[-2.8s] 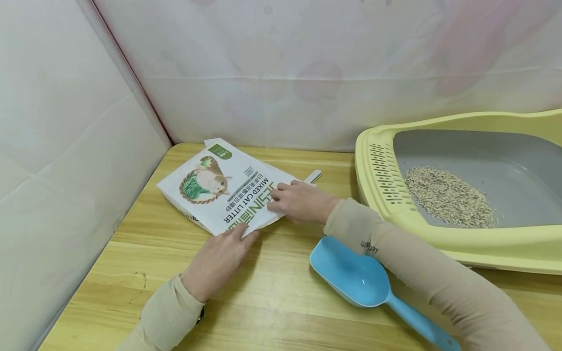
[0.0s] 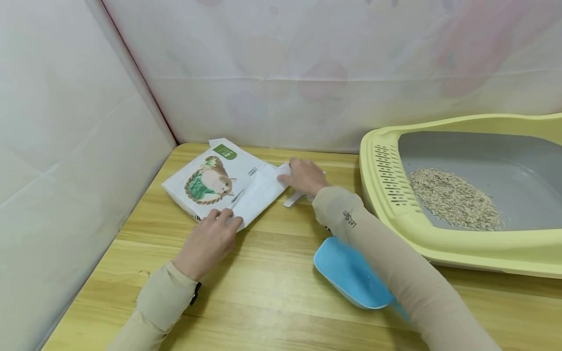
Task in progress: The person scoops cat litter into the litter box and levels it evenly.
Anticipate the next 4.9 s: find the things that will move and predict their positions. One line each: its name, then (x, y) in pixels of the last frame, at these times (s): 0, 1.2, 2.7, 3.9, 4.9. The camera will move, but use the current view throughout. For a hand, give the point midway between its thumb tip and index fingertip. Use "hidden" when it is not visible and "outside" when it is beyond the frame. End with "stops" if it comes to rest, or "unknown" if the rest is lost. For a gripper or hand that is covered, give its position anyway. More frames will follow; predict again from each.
white bag clip: (299, 194) (302, 193) (292, 209) (281, 198) (273, 193)
blue plastic scoop: (366, 286) (366, 286) (366, 286) (364, 291) (355, 295)
right hand: (293, 175) (319, 191) (299, 203) (297, 203) (281, 202)

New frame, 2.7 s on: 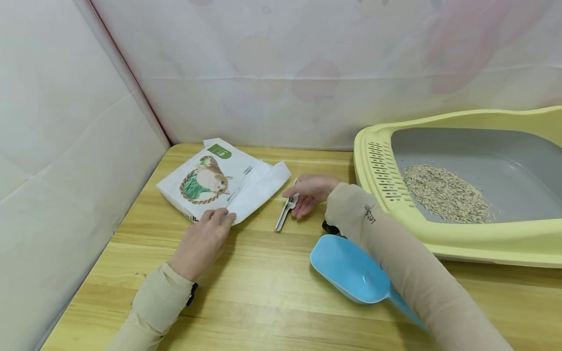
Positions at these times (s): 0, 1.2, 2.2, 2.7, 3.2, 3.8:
white bag clip: (288, 207) (277, 197) (270, 192) (267, 191) (267, 191) hidden
blue plastic scoop: (363, 280) (360, 286) (352, 290) stops
right hand: (295, 201) (292, 201) (277, 200) (277, 203) (283, 206) unknown

